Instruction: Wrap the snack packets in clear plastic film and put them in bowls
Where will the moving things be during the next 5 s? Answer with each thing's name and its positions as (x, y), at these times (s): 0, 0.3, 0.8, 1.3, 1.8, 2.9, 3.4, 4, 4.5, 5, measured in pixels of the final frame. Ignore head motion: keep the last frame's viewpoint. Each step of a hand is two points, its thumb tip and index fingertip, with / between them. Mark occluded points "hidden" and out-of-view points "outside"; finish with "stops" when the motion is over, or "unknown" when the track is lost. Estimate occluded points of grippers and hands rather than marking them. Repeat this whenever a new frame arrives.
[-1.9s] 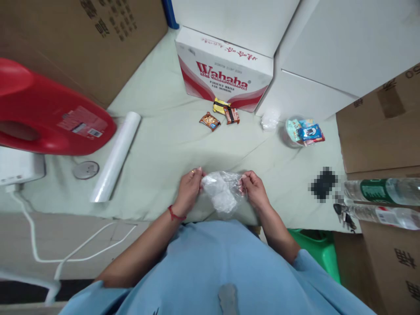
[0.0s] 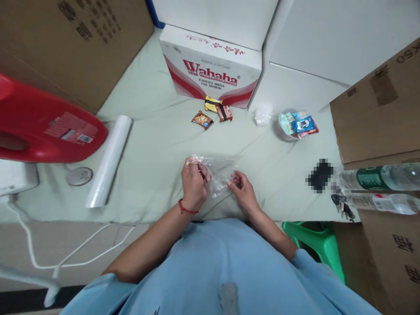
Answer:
clear plastic film sheet: (217, 173) (221, 173) (221, 175) (223, 171) (223, 166) (219, 175) (224, 173) (217, 173) (226, 172) (221, 169)
left hand: (196, 153)/(199, 165) (197, 153)/(200, 166) (193, 163)/(187, 152) (208, 168)/(202, 181) (206, 170)/(197, 172) (190, 168)/(183, 161) (199, 186)/(203, 171) (191, 192)/(196, 173) (194, 179)/(203, 167) (205, 169)/(211, 165)
right hand: (228, 181)/(234, 170) (239, 167)/(239, 169) (250, 168)/(253, 168) (241, 168)/(243, 172) (256, 162)/(255, 167) (250, 166)/(251, 166) (263, 168)/(265, 164) (244, 188)/(240, 174) (196, 195)/(193, 178) (197, 201)/(193, 185)

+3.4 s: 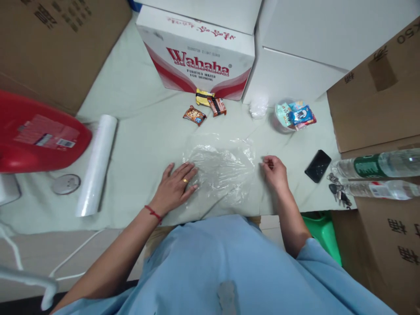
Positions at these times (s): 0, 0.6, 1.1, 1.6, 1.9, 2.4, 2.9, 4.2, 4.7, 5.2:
brown snack packet: (194, 116) (194, 116) (194, 116) (194, 116) (194, 116) (192, 115) (216, 150) (216, 169) stops
brown snack packet with dark stripe: (217, 106) (217, 106) (217, 106) (217, 106) (217, 106) (217, 106) (217, 106) (219, 104) (228, 150) (213, 164)
left hand: (196, 185)/(200, 170) (189, 192)/(192, 172) (191, 178)/(199, 165) (201, 168)/(207, 163) (196, 165)/(197, 153) (201, 169)/(198, 153) (201, 169)/(198, 153) unknown
right hand: (261, 162)/(263, 158) (243, 185)/(238, 170) (194, 195)/(190, 177) (195, 200)/(190, 185) (196, 204)/(191, 190) (199, 125)/(200, 111) (214, 141)/(216, 149) (214, 109)/(222, 101) (231, 157)/(223, 143) (220, 170)/(210, 159)

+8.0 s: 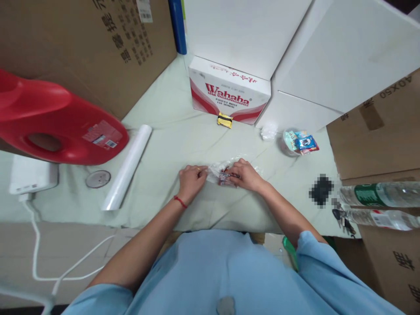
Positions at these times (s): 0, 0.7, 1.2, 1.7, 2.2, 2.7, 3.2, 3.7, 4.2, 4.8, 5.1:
brown snack packet: (225, 179) (224, 179) (223, 179) (224, 177) (224, 177) (223, 179) (220, 181) (221, 181) (220, 184) (217, 184) (220, 186)
left hand: (205, 171)/(208, 172) (205, 163)/(203, 176) (205, 163)/(203, 175) (205, 163)/(203, 176) (201, 169)/(203, 157) (205, 165)/(205, 156) (205, 155)/(202, 147) (194, 182)/(197, 181) (200, 179)/(201, 174) (199, 191)/(206, 177) (205, 183)/(205, 185)
right hand: (227, 179)/(225, 174) (224, 176)/(224, 176) (222, 182)/(223, 173) (226, 171)/(224, 173) (233, 168)/(231, 167) (228, 170)/(229, 171) (223, 177)/(227, 177) (226, 167)/(223, 168) (214, 179)/(211, 180) (218, 183)/(221, 179) (232, 190)/(231, 190)

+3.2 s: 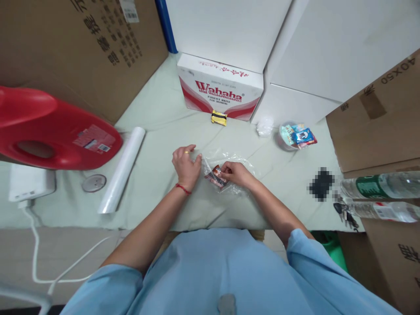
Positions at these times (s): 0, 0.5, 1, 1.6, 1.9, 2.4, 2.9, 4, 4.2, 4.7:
clear plastic film sheet: (222, 173) (219, 173) (211, 174) (216, 176) (221, 177) (226, 171) (221, 169) (222, 171) (213, 166) (213, 165)
brown snack packet: (216, 179) (216, 179) (216, 183) (212, 183) (215, 185) (222, 177) (224, 177) (230, 177) (224, 172) (220, 170)
brown snack packet with dark stripe: (219, 175) (219, 176) (214, 176) (213, 178) (218, 179) (225, 173) (225, 172) (229, 173) (221, 169) (220, 167)
left hand: (198, 154)/(195, 147) (188, 182)/(191, 181) (194, 178)/(195, 173) (194, 191)/(201, 177) (199, 183)/(200, 184) (212, 162)/(215, 161) (214, 180)/(220, 176) (227, 179)/(230, 175) (224, 178)/(227, 179) (203, 168)/(202, 172)
right hand: (218, 175)/(222, 175) (220, 165)/(217, 166) (208, 178)/(205, 179) (212, 182)/(215, 178) (228, 188)/(227, 189) (237, 166)/(239, 167) (231, 168)/(232, 167) (230, 165)/(230, 166) (225, 174)/(218, 173) (219, 180)/(211, 172)

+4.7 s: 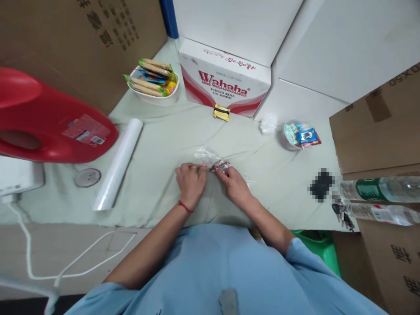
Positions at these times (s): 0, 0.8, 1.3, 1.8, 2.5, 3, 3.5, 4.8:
clear plastic film sheet: (215, 162) (226, 170) (231, 174) (217, 171) (234, 170) (253, 172) (296, 127) (318, 134)
brown snack packet: (221, 167) (224, 170) (229, 173) (217, 171) (234, 171) (250, 173) (295, 128) (317, 135)
brown snack packet with dark stripe: (222, 164) (223, 167) (228, 170) (216, 169) (233, 169) (251, 170) hidden hidden
clear bowl with blue snack packets: (300, 136) (300, 136) (300, 136) (300, 136) (300, 136) (300, 136) (300, 136) (321, 142)
left hand: (205, 165)/(203, 169) (228, 181)/(236, 175) (227, 185)/(235, 180) (222, 197)/(230, 186) (217, 179)/(216, 172) (235, 181)/(230, 175) (213, 190)/(214, 185) (195, 195)/(198, 190)
right hand: (221, 178)/(213, 170) (227, 190)/(219, 189) (244, 178)/(245, 179) (220, 164)/(218, 165) (241, 167)/(240, 165) (263, 169)/(258, 162) (304, 115)/(304, 117) (310, 154)/(308, 155)

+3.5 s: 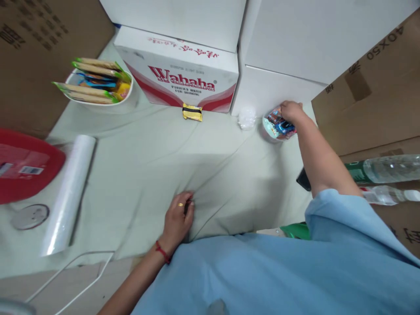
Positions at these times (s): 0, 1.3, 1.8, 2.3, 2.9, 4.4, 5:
clear plastic film sheet: (277, 117) (300, 122) (314, 104) hidden hidden hidden hidden
brown snack packet: (277, 118) (300, 123) (314, 105) hidden hidden hidden hidden
yellow snack packet with dark stripe: (192, 112) (192, 112) (192, 112) (192, 112) (189, 112) (235, 171) (222, 138)
clear bowl with blue snack packets: (278, 127) (302, 132) (316, 111) (322, 95) stops
white plastic bowl: (99, 89) (99, 89) (99, 89) (99, 89) (99, 89) (200, 112) (178, 158)
bunch of assorted snack packets: (95, 81) (95, 81) (95, 81) (95, 81) (95, 81) (177, 101) (178, 119)
left hand: (191, 203)/(193, 196) (172, 212)/(175, 205) (164, 221)/(165, 202) (164, 224)/(163, 205) (161, 218)/(163, 210) (178, 105)/(176, 113) (146, 158)/(156, 150)
right hand: (283, 104)/(284, 105) (294, 145)/(292, 145) (308, 122)/(306, 123) (299, 118)/(295, 119) (196, 125)/(190, 113) (239, 181)/(236, 168) (225, 147)/(229, 138)

